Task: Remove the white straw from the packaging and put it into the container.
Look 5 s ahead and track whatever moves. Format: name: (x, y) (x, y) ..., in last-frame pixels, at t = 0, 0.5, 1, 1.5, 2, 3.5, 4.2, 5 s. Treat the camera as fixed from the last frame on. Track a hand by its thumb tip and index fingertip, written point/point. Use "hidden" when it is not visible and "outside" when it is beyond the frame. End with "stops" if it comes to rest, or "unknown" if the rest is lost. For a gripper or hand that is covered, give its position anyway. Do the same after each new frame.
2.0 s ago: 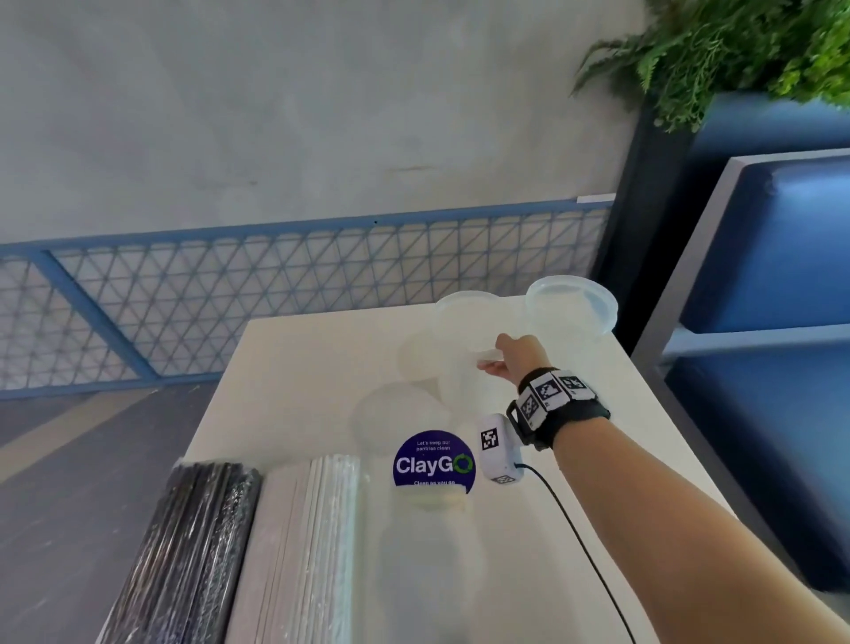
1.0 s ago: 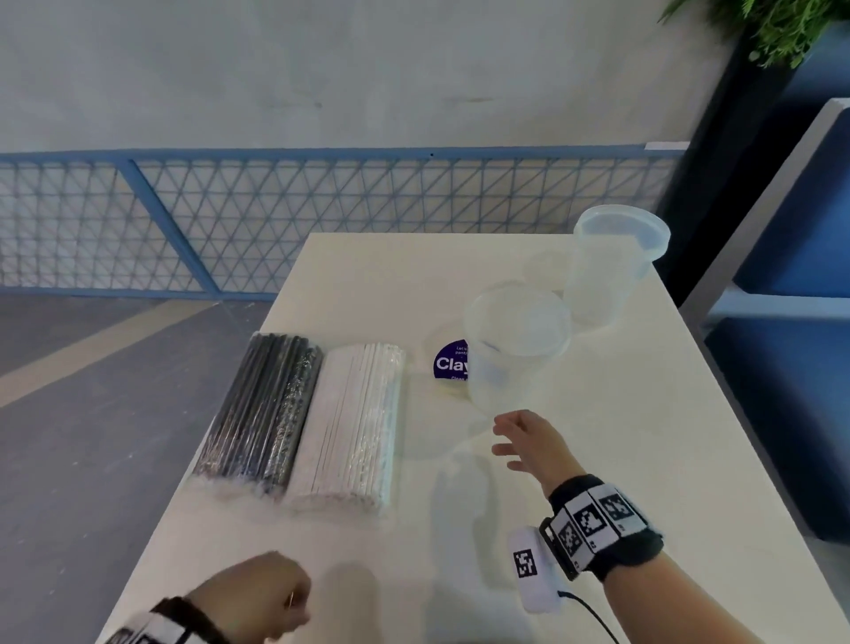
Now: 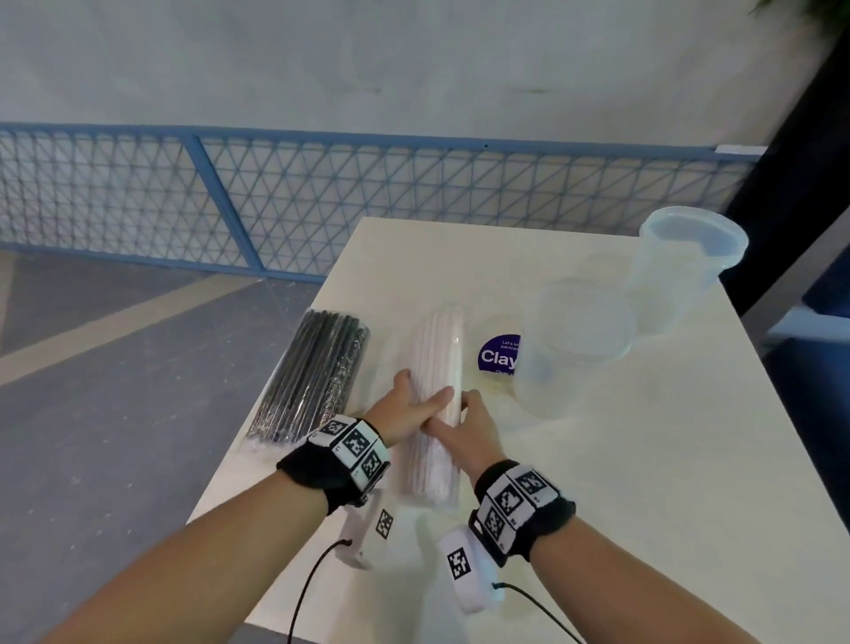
clear plastic bag for white straws: (433, 402) (421, 395) (441, 408) (459, 400) (500, 385) (494, 386) (488, 377) (483, 377)
bunch of white wrapped straws: hidden hidden hidden hidden hidden (548, 340) (553, 314) (582, 271)
left hand: (451, 388)/(408, 367) (431, 382)/(422, 351) (437, 402)/(426, 372) (466, 405)/(452, 366) (501, 418)/(497, 369) (523, 410)/(510, 366) (516, 368)/(501, 346) (500, 357)/(493, 341)
right hand: (419, 418)/(445, 404) (429, 420)/(442, 369) (476, 350)/(482, 341) (515, 300)/(508, 300) (539, 347)/(515, 323) (520, 322)/(534, 307) (525, 287)/(530, 282) (518, 292)/(525, 294)

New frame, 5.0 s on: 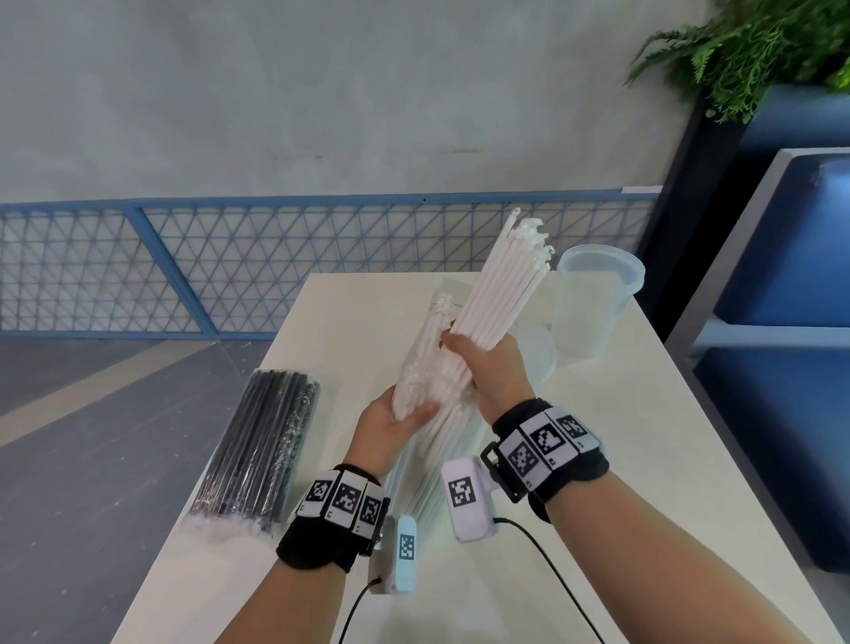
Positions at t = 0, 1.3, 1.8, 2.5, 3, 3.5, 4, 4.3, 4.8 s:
clear plastic bag for white straws: (432, 418) (415, 380) (411, 379) (400, 388) (407, 394) (412, 392) (409, 387) (407, 390) (415, 403)
bunch of white wrapped straws: (489, 312) (553, 275) (546, 298) (531, 343) stops
left hand: (434, 398)/(427, 382) (397, 365)/(398, 360) (392, 367)/(393, 365) (418, 411)/(387, 373) (421, 411)/(395, 373) (422, 404)/(394, 366) (428, 413)/(394, 363) (426, 416)/(400, 365) (432, 422)/(405, 365)
right hand: (442, 336)/(450, 336) (511, 295)/(527, 291) (464, 292)/(478, 268) (441, 350)/(447, 314) (435, 342)/(447, 362) (436, 378)/(438, 327) (436, 371)/(434, 325) (413, 375)/(428, 341) (419, 381)/(429, 353)

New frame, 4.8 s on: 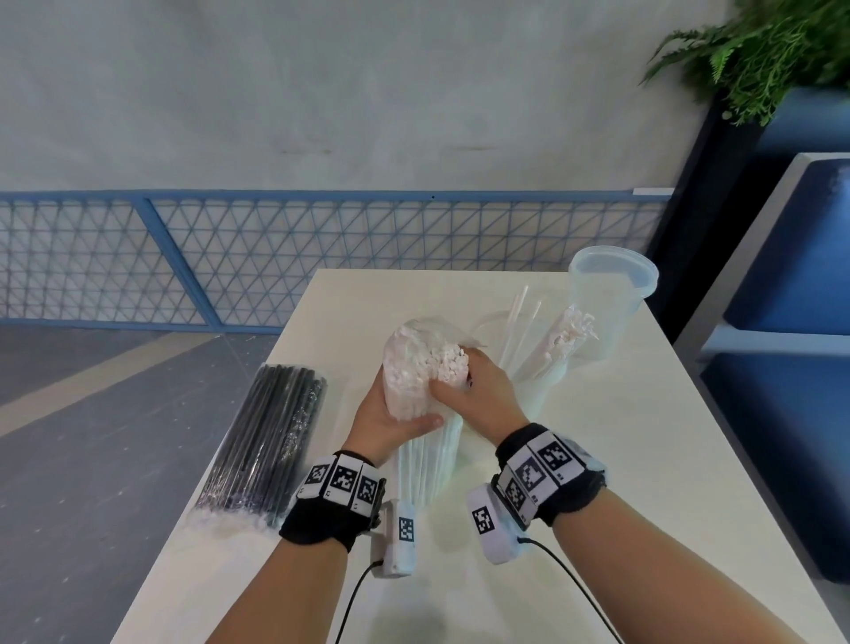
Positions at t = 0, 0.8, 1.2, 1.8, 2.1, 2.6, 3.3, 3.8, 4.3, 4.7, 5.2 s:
clear plastic bag for white straws: (425, 402) (435, 387) (433, 388) (436, 389) (437, 391) (430, 384) (420, 383) (424, 380) (431, 382) stops
bunch of white wrapped straws: (448, 385) (485, 338) (484, 338) (507, 312) (500, 322) (542, 293) (577, 288) (584, 290) (543, 332) (534, 330) (510, 338)
left hand: (442, 422)/(415, 364) (450, 410)/(422, 367) (452, 411)/(424, 368) (454, 413)/(428, 367) (458, 412)/(430, 365) (444, 408)/(417, 368) (434, 404)/(408, 370) (437, 402)/(415, 367) (445, 404)/(420, 370) stops
right hand: (429, 380)/(440, 352) (466, 295)/(478, 293) (451, 337)/(463, 321) (480, 296)/(497, 286) (465, 320)/(481, 311) (517, 272)/(522, 273) (572, 253)/(577, 265) (554, 272)/(580, 261) (529, 313)/(553, 295) (528, 314)/(528, 295) (506, 302)/(503, 292)

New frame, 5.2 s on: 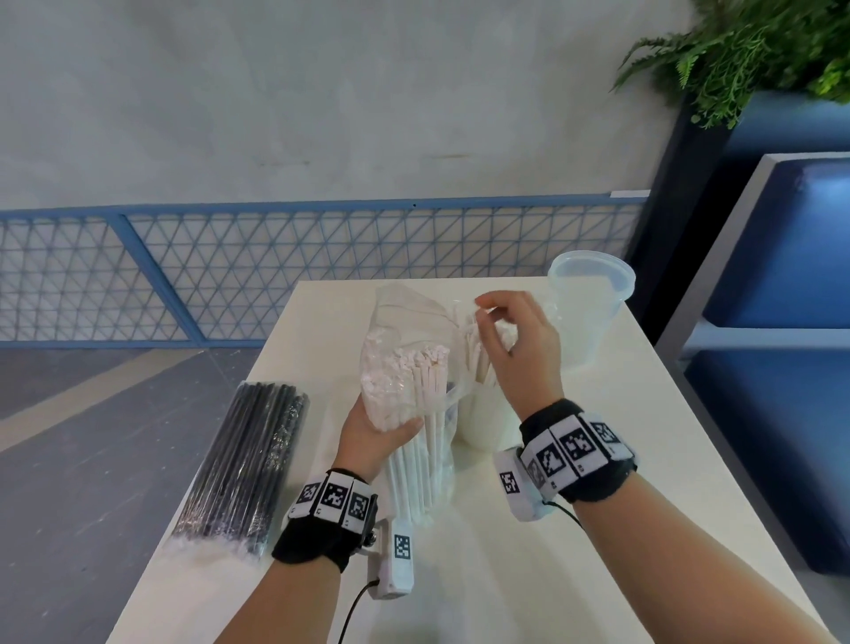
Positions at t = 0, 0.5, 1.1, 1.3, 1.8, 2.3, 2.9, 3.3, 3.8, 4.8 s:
clear plastic bag for white straws: (410, 398) (407, 411) (410, 414) (411, 409) (422, 404) (412, 417) (404, 402) (412, 402) (417, 406) (410, 430)
bunch of white wrapped straws: hidden hidden (440, 406) (456, 395) (487, 368) (466, 386) (571, 319) (553, 310) (507, 349) hidden
left hand: (422, 422)/(403, 384) (422, 435)/(408, 394) (429, 438)/(410, 401) (429, 435)/(413, 405) (434, 434)/(420, 403) (427, 432)/(416, 402) (412, 419)/(398, 398) (418, 420)/(405, 394) (421, 421)/(407, 393) (421, 446)/(412, 406)
right hand: (482, 314)/(479, 303) (408, 401)/(410, 360) (419, 387)/(424, 371) (433, 346)/(447, 333) (482, 319)/(490, 301) (434, 381)/(444, 363) (583, 280)/(583, 284) (533, 283)/(570, 271) (504, 297)/(492, 290) (413, 409)/(407, 372)

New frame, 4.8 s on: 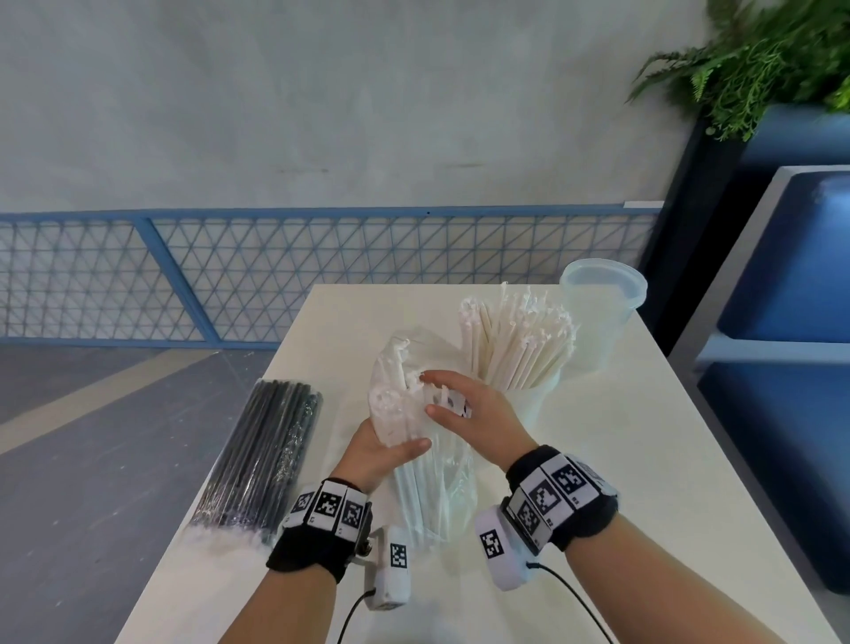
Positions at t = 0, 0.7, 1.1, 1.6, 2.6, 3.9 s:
clear plastic bag for white straws: (422, 428) (435, 430) (427, 418) (426, 443) (416, 406) (433, 402)
bunch of white wrapped straws: hidden (446, 424) (467, 411) (468, 420) (652, 276) (534, 311)
bunch of white wrapped straws: hidden hidden hidden hidden (391, 459) (415, 455)
left hand: (432, 444)/(424, 404) (453, 456)/(452, 422) (433, 441)/(436, 427) (434, 435)/(433, 441) (424, 414)/(416, 411) (427, 407)/(425, 402)
right hand: (425, 406)/(421, 371) (419, 411)/(426, 386) (465, 358)/(464, 360) (435, 430)/(442, 410) (644, 228)/(620, 257) (519, 281)/(558, 244)

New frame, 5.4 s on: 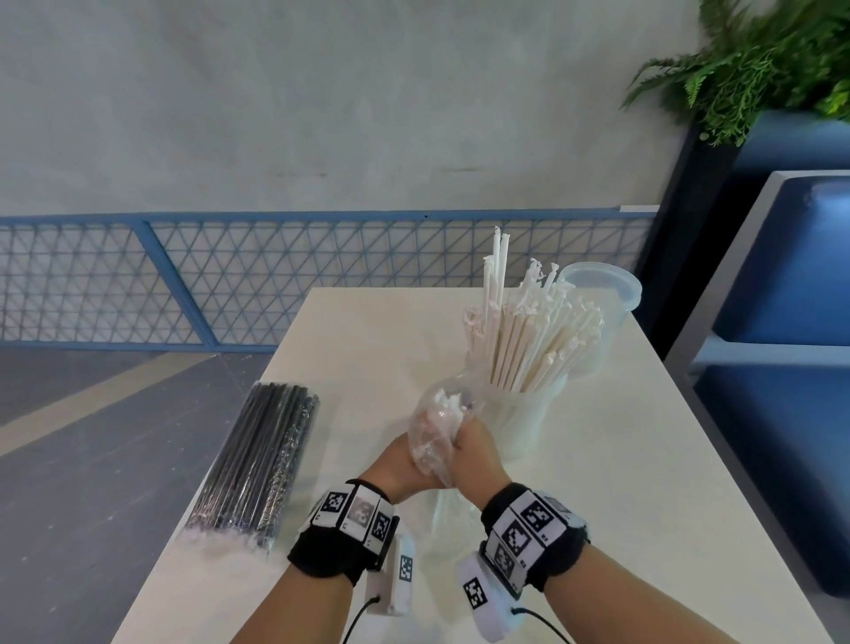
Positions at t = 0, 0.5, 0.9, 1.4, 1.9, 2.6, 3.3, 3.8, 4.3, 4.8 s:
clear plastic bag for white straws: (444, 445) (438, 405) (412, 410) (400, 411) (393, 406) (425, 444) (486, 487) (511, 515) (541, 512) (574, 519)
bunch of white wrapped straws: (448, 432) (492, 368) (589, 269) (510, 321) (514, 340) hidden hidden hidden hidden hidden
left hand: (454, 475)/(455, 434) (444, 448)/(449, 431) (397, 418)/(416, 429) (386, 417)/(412, 428) (383, 413)/(417, 429) (413, 437)/(369, 432) (386, 439)/(389, 452) (436, 482)/(452, 468) (593, 551)/(563, 476) (558, 575)/(551, 496)

